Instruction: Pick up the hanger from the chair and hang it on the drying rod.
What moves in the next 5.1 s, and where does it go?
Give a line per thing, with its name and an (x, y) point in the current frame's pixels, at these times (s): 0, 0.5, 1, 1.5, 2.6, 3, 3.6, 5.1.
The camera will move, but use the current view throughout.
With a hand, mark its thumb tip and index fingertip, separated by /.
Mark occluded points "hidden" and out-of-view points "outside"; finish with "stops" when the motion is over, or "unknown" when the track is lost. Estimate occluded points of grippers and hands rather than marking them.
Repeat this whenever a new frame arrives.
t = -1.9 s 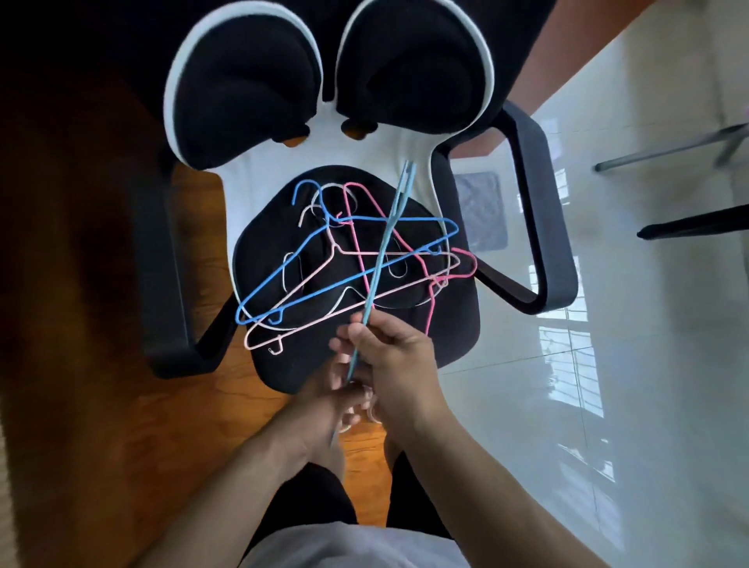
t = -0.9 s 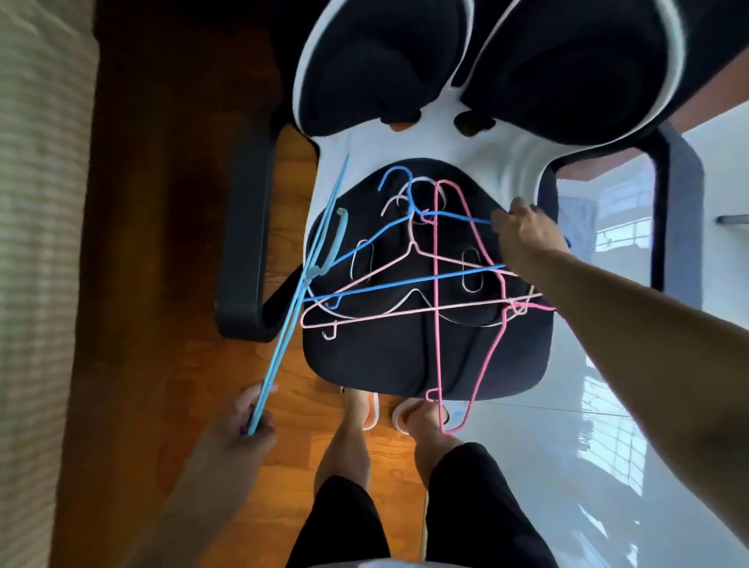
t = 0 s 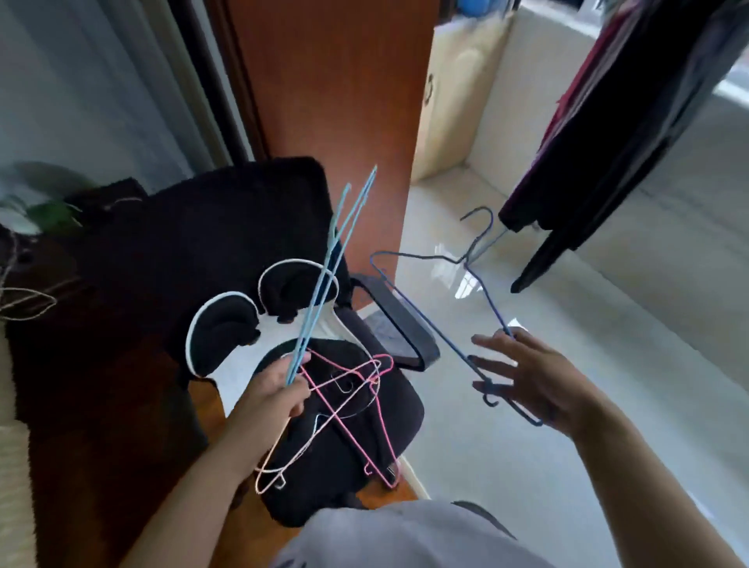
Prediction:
light blue hanger: (330, 269) (711, 273) outside outside outside outside outside hidden
dark blue hanger: (459, 302) outside outside outside hidden hidden hidden hidden
left hand: (307, 387)/(317, 361) (673, 352)/(678, 337) outside outside outside outside outside (462, 481)/(472, 482)
right hand: (489, 350)/(484, 342) outside outside outside outside outside outside (516, 386)/(507, 392)

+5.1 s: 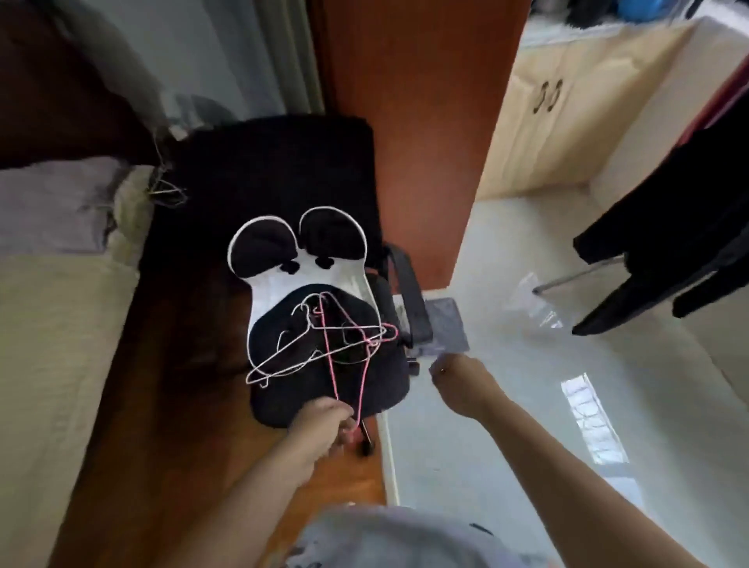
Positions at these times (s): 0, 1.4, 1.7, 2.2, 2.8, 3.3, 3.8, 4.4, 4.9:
pale pink hanger: (316, 348) (291, 331) (286, 326) (290, 325) (259, 347) (235, 336) (228, 273) (577, 269) outside
bright pink hanger: (349, 357) (349, 357) (349, 357) (349, 357) (349, 357) (330, 348) (327, 302) outside hidden
left hand: (348, 417)/(354, 420) (251, 417)/(255, 416) (271, 397)/(275, 396) (299, 382)/(289, 368) (244, 419)/(249, 402) (227, 407)/(231, 387) (208, 353)/(229, 338) (548, 313)/(554, 314) outside
right hand: (443, 370)/(437, 374) (340, 322)/(335, 324) (344, 340)/(339, 345) (301, 365)/(295, 365) (349, 406)/(352, 407) (334, 378)/(328, 387) (328, 340)/(323, 344) outside unknown

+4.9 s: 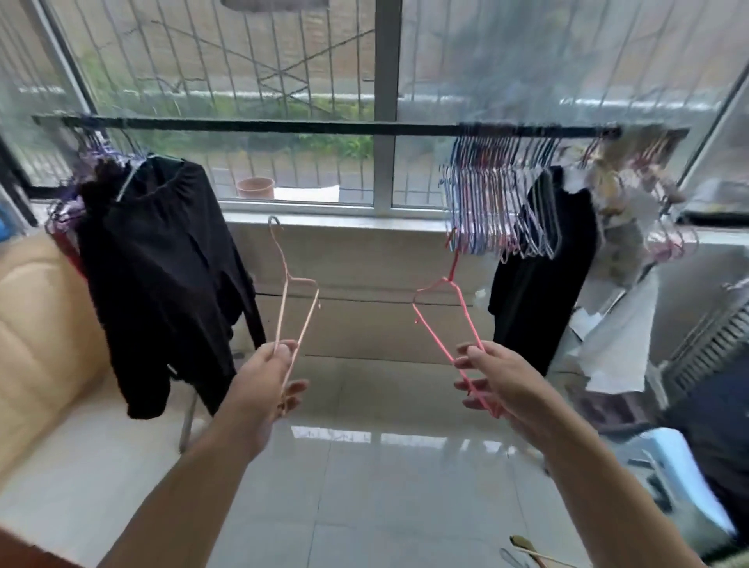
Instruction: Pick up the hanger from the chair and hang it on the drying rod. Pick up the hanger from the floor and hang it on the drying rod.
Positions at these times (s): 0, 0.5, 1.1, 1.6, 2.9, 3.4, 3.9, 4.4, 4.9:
pale pink hanger: (293, 316) (300, 192) (312, 180) (351, 181) (429, 177) (428, 196) hidden hidden hidden
bright pink hanger: (451, 326) (384, 184) (405, 159) (404, 159) (404, 159) (404, 159) hidden hidden hidden
left hand: (284, 349)/(300, 349) (289, 215)/(305, 220) (302, 200)/(315, 204) (340, 198)/(356, 202) (305, 216)/(314, 216) (376, 285)/(384, 286) (533, 467)/(538, 479) outside outside
right hand: (469, 350)/(455, 355) (417, 223)/(409, 231) (443, 201)/(436, 211) (456, 198)/(460, 198) (448, 203)/(441, 213) (442, 327)/(450, 316) outside outside outside

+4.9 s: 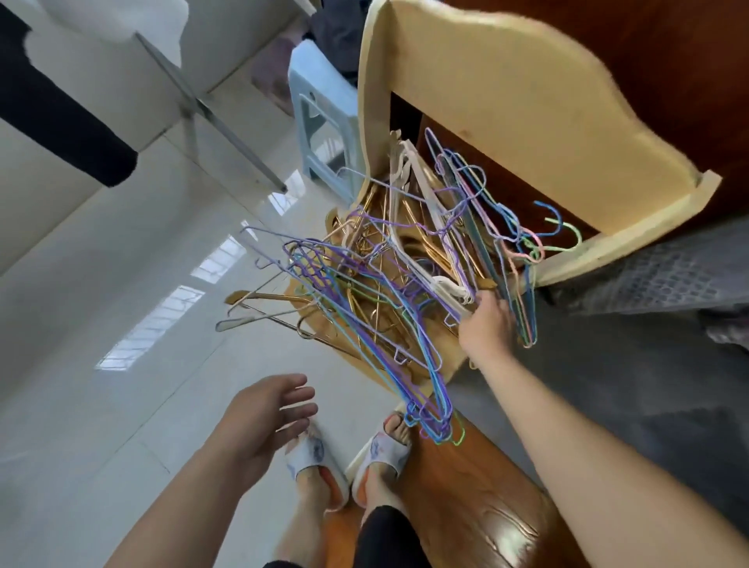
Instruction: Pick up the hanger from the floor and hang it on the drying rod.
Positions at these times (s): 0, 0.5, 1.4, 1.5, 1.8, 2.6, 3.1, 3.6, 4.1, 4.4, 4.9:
lavender blue hanger: (345, 287) (345, 287) (345, 287) (330, 298) (332, 301) (251, 306) (231, 349) (240, 374) (243, 379) (231, 382) (132, 412)
purple hanger: (369, 322) (369, 322) (369, 322) (369, 322) (369, 322) (369, 322) (369, 322) (369, 322) (362, 322) (355, 327) (312, 340)
left hand: (302, 380)/(310, 383) (293, 399)/(306, 401) (291, 404)/(302, 406) (286, 405)/(297, 407) (284, 407)/(294, 408) (292, 374)/(307, 371) (280, 398)/(264, 392) (279, 416)/(274, 416) (278, 418)/(278, 421) (271, 421)/(275, 424) (187, 471)/(168, 424)
right hand: (470, 315)/(477, 297) (466, 301)/(459, 305) (428, 339)/(428, 327) (431, 342)/(434, 336) (439, 338)/(432, 352) (372, 361)/(362, 378) (422, 382)/(416, 379) (452, 382)/(444, 376) (435, 384)/(423, 381) (435, 387)/(421, 386) (417, 400)/(418, 415)

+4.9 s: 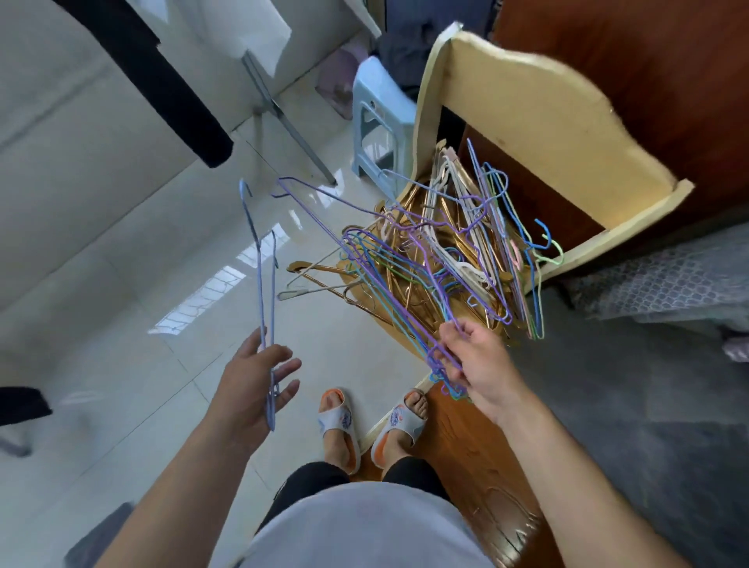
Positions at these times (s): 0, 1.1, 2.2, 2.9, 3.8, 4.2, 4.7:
lavender blue hanger: (266, 299) outside outside outside outside hidden hidden
purple hanger: (380, 263) hidden outside hidden hidden hidden hidden
left hand: (287, 350)/(270, 324) outside unknown
right hand: (442, 325)/(441, 335) outside outside outside outside outside (308, 428)/(300, 414)

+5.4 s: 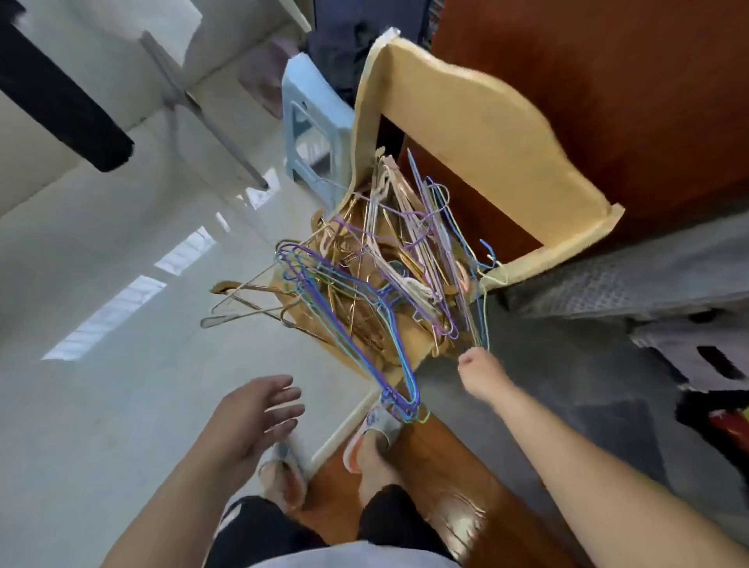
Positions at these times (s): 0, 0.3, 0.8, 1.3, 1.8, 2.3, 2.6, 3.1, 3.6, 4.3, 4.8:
violet hanger: (404, 263) (398, 264) (384, 257) (352, 270) (350, 264) (361, 253) (362, 249) (347, 260) (322, 266) (328, 267) (337, 267)
gray hanger: (267, 287) (267, 287) (267, 287) (267, 287) (267, 287) (267, 287) (267, 287) (265, 289) (258, 308) (276, 302) (287, 309)
left hand: (291, 381)/(298, 384) (309, 356)/(317, 357) (292, 367)/(304, 369) (276, 353)/(287, 354) (283, 354)/(295, 356) (281, 361)/(291, 365) (275, 367)/(285, 369) (252, 327)/(221, 314) (239, 306)/(243, 301) (257, 292)/(263, 293) (274, 305)/(276, 310)
right hand: (466, 371)/(458, 376) (443, 327)/(444, 323) (439, 316)/(435, 318) (391, 323)/(402, 334) (382, 313)/(384, 314) (382, 301)/(369, 312) (387, 301)/(376, 312) (374, 310)/(377, 317) (355, 316)/(360, 320) (366, 314)/(371, 319) (369, 315)/(380, 327)

